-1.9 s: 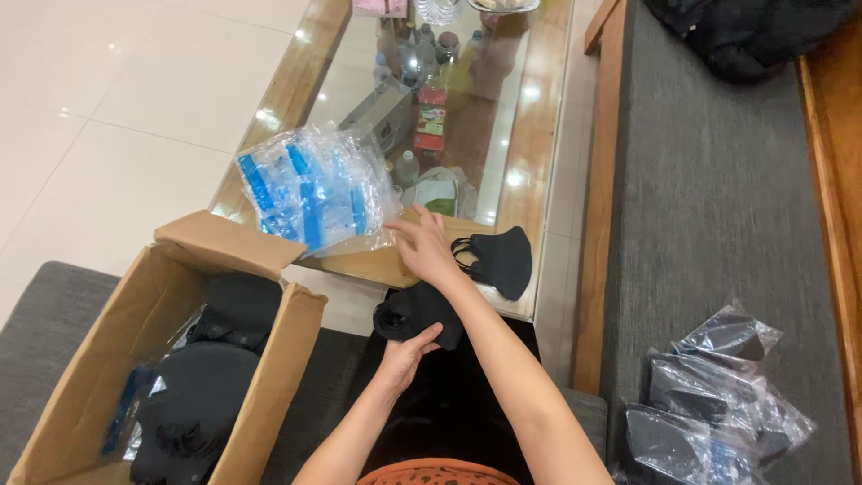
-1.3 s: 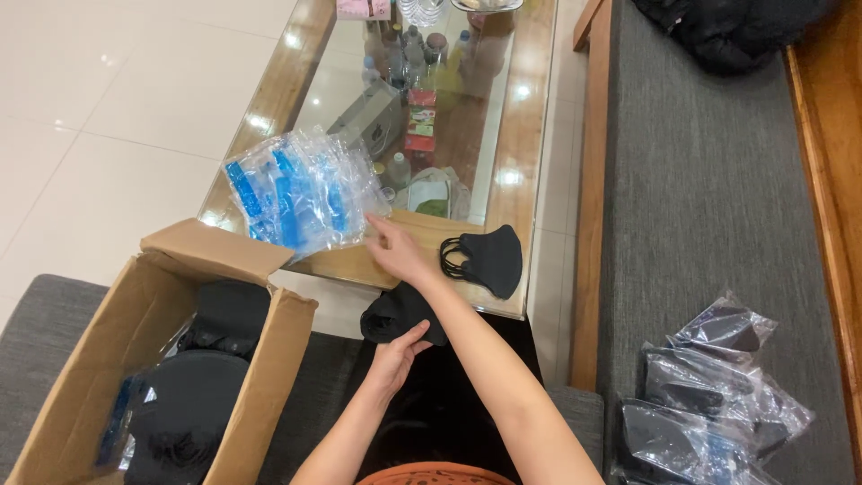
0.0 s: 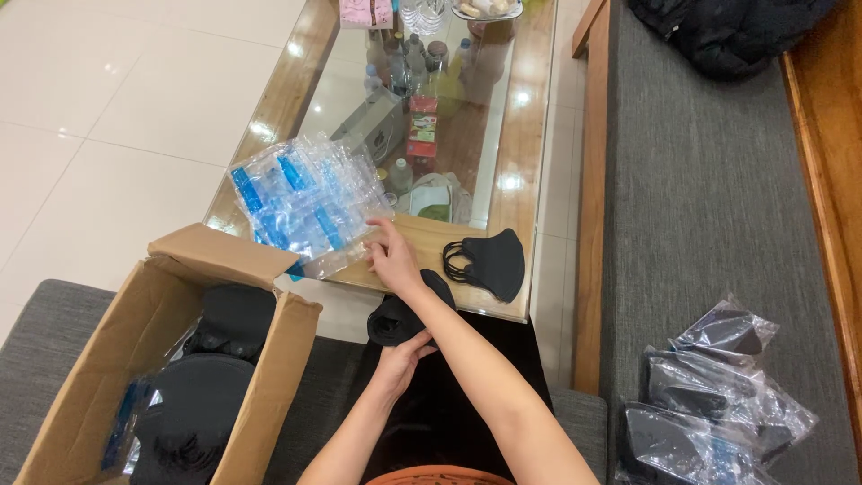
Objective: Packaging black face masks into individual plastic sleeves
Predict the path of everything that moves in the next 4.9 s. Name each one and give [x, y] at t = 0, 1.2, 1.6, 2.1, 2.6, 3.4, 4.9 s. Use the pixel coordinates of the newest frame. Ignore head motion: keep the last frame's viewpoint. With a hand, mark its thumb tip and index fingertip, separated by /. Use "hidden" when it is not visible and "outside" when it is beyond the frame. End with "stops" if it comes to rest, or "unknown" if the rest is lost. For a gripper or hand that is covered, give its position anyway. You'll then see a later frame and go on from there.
black face mask: hidden hidden hidden [425, 297] [486, 262] [484, 260] [489, 270]
left hand: [429, 330]/[413, 307] [442, 327]/[429, 310] [439, 327]/[430, 313] [431, 324]/[419, 306] [429, 323]/[410, 299] [437, 325]/[410, 298] [439, 316]/[424, 297]
right hand: [375, 247]/[363, 223] [441, 296]/[439, 277] [438, 306]/[432, 284] [438, 321]/[436, 312] [504, 279]/[504, 275] [501, 280]/[511, 262] [444, 312]/[446, 306]

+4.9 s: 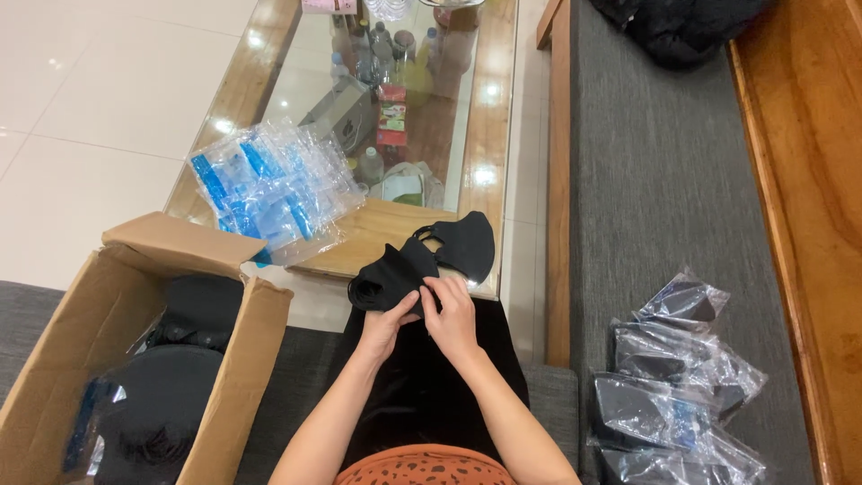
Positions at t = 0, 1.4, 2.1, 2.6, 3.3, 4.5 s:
bunch of black face masks: [381, 287] [396, 280] [402, 288] [398, 294] [386, 288] [398, 281]
black face mask: [408, 267] [468, 238] [468, 238] [468, 238] [468, 238] hidden
black face mask: hidden hidden hidden hidden [410, 266] [466, 241]
left hand: [418, 294]/[403, 278] [416, 295]/[396, 273] [425, 305]/[417, 282] [427, 307]/[419, 287] [420, 298]/[402, 276] [417, 297]/[403, 275]
right hand: [423, 287]/[424, 280] [466, 263]/[473, 250] [431, 273]/[438, 241] [427, 271]/[429, 267] [430, 283]/[428, 275] [481, 260]/[493, 246]

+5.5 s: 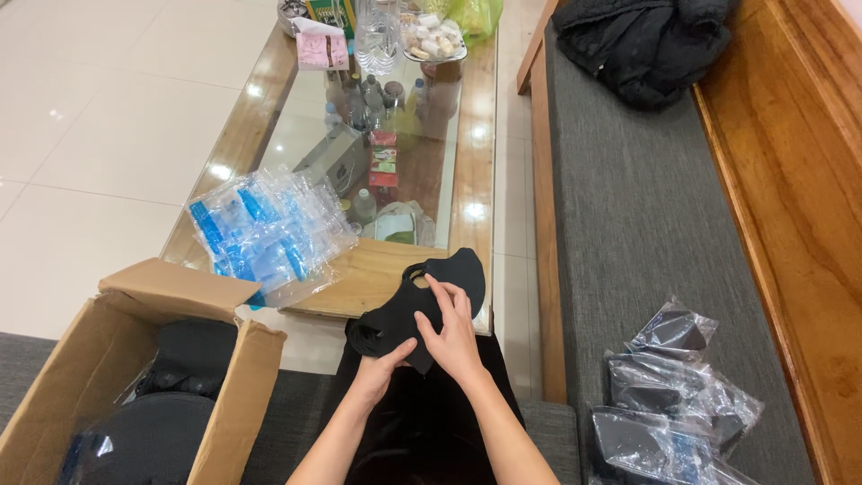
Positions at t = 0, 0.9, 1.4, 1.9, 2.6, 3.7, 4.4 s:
bunch of black face masks: [393, 323] [375, 330] [388, 324] [383, 318] [389, 319] [388, 329] [378, 326]
black face mask: hidden [399, 308] [434, 280] [456, 276] stops
left hand: [414, 342]/[404, 317] [406, 335]/[399, 320] [409, 334]/[395, 313] [399, 331]/[389, 309] [400, 331]/[385, 310] [415, 344]/[403, 318] [408, 340]/[397, 315]
right hand: [420, 313]/[426, 277] [411, 327]/[410, 316] [455, 303]/[455, 300] [470, 292]/[479, 283] [469, 292]/[474, 280] [419, 306]/[413, 302] [421, 327]/[420, 318]

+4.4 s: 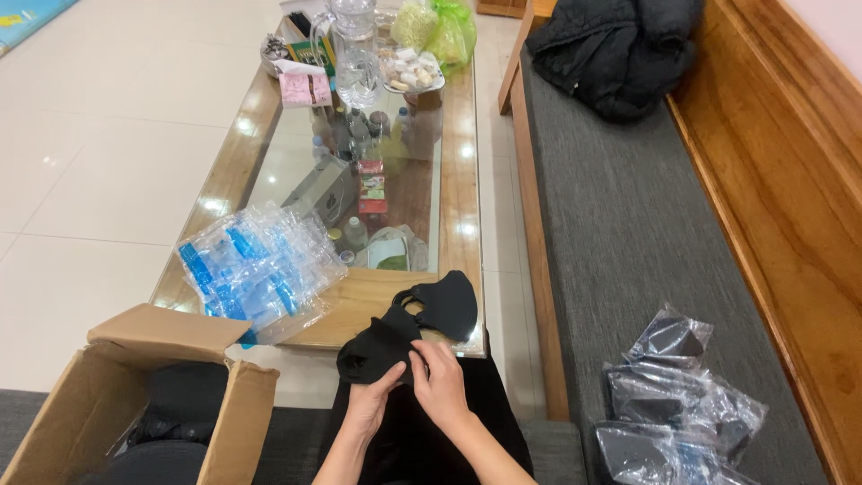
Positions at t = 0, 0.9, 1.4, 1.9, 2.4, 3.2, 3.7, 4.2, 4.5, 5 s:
black face mask: [393, 333] [451, 298] [447, 299] [448, 303] [454, 306] [454, 306] [454, 306] [454, 306] hidden hidden
black face mask: hidden hidden hidden hidden hidden hidden [395, 346] [426, 309] [447, 304] [441, 304]
right hand: [413, 354]/[412, 345] [461, 317]/[466, 317] [457, 316]/[464, 308] [458, 318]/[471, 302] [412, 344]/[426, 311] [411, 340]/[407, 333] [409, 364]/[409, 354] [445, 326]/[448, 319] [464, 318]/[471, 312] [459, 320]/[470, 305]

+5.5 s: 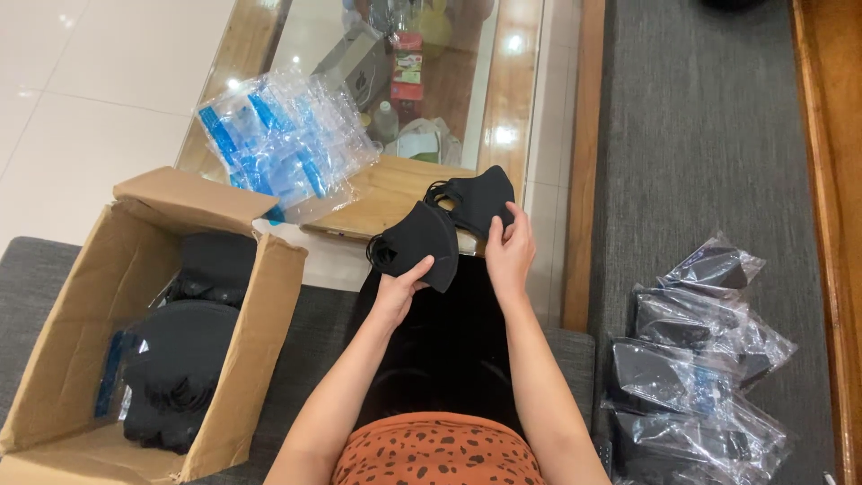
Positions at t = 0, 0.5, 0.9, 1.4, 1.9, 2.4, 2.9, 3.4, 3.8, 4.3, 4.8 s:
bunch of black face masks: [415, 248] [418, 247] [420, 258] [397, 249] [410, 250] [409, 245] [415, 244] [415, 250] [422, 259] [398, 250] [402, 237]
black face mask: hidden hidden hidden [422, 236] [449, 207] [482, 201] [479, 199] [486, 203] [486, 203] [486, 203] hidden
black face mask: hidden hidden hidden hidden hidden hidden hidden hidden hidden [423, 234] [478, 193]
left hand: [434, 258]/[409, 239] [436, 267]/[413, 243] [445, 276]/[433, 250] [431, 258]/[420, 245] [431, 263]/[412, 240] [428, 262]/[412, 237] [431, 263]/[411, 237] [436, 263]/[420, 238] [450, 273]/[441, 264] [429, 257]/[413, 236] [422, 255]/[408, 235]
right hand: [496, 218]/[505, 205] [441, 252]/[456, 215] [446, 238]/[445, 218] [436, 251]/[438, 240] [469, 229]/[473, 222] [501, 219]/[515, 206] [498, 220]/[508, 205] [437, 247]/[456, 210] [451, 239]/[450, 224] [435, 257]/[436, 245] [487, 220]/[492, 215]

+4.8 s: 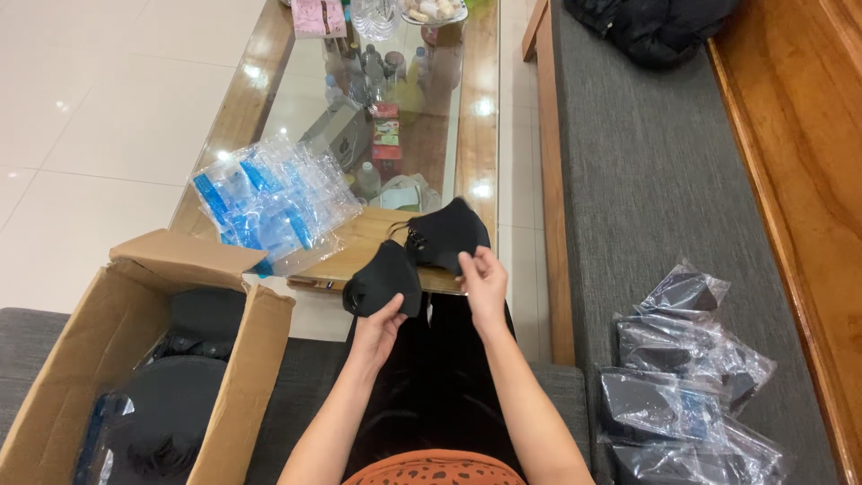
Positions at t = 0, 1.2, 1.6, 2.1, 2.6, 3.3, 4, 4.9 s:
bunch of black face masks: [384, 282] [398, 287] [401, 299] [400, 301] [399, 302] [383, 290] [394, 287] [396, 287]
black face mask: hidden hidden hidden hidden hidden [405, 267] [458, 240] [463, 239]
left hand: [404, 297]/[389, 279] [416, 303]/[396, 281] [426, 309]/[414, 293] [426, 312]/[417, 295] [426, 313]/[415, 295] [414, 303]/[397, 283] stops
right hand: [462, 259]/[466, 255] [418, 289]/[430, 256] [426, 282]/[427, 252] [431, 277]/[425, 265] [427, 280]/[424, 275] [422, 284]/[421, 276] [477, 258]/[490, 244] [434, 270]/[447, 250]

